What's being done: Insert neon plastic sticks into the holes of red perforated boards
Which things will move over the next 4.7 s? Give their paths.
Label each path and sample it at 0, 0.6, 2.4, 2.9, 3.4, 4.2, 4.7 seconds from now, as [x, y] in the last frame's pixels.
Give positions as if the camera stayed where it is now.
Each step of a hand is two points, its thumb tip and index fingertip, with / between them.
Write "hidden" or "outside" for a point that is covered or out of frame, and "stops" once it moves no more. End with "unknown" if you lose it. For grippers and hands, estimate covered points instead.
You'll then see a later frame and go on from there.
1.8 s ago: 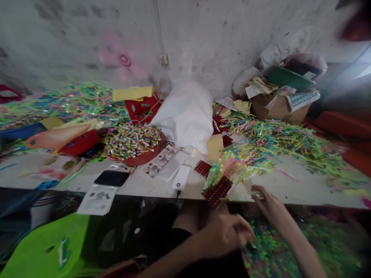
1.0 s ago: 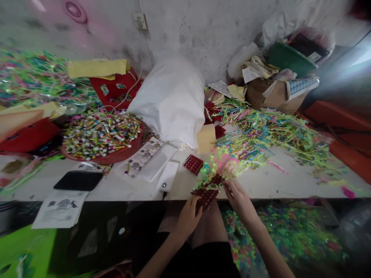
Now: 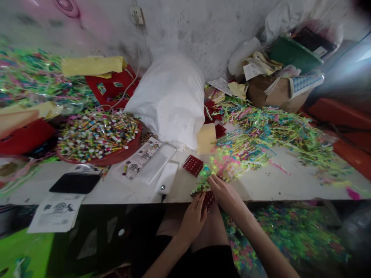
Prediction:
neon yellow-green plastic stick: hidden hidden hidden hidden [227, 194] [215, 195] [208, 187]
right hand: [214, 186]/[207, 188] [211, 186]/[211, 182] unknown

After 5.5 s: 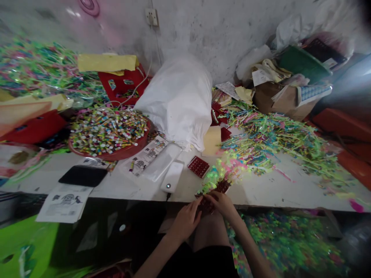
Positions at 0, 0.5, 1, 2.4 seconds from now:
left hand: [200, 212]/[204, 197] [198, 207]/[204, 194] [196, 206]/[204, 195] [202, 192]/[200, 187]

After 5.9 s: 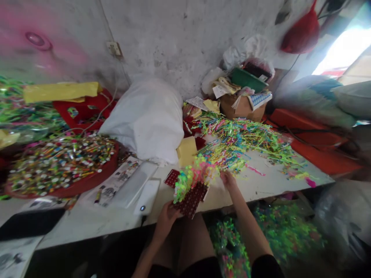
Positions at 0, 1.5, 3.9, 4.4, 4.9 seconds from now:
red perforated board with neon sticks: [191, 198] [190, 195] hidden hidden [187, 211]
neon yellow-green plastic stick: [222, 169] [189, 200] hidden hidden hidden
right hand: [225, 167]/[224, 172] [184, 207]/[184, 213] unknown

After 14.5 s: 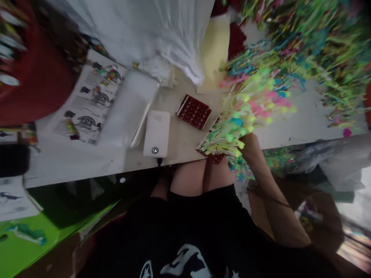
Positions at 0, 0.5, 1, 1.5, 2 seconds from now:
red perforated board with neon sticks: [217, 143] [218, 148] [229, 153] [229, 150] [229, 150]
right hand: [231, 137]/[229, 141] [228, 133]/[227, 138] [238, 147]/[233, 146] [240, 200]/[235, 187] [227, 191]/[221, 181]

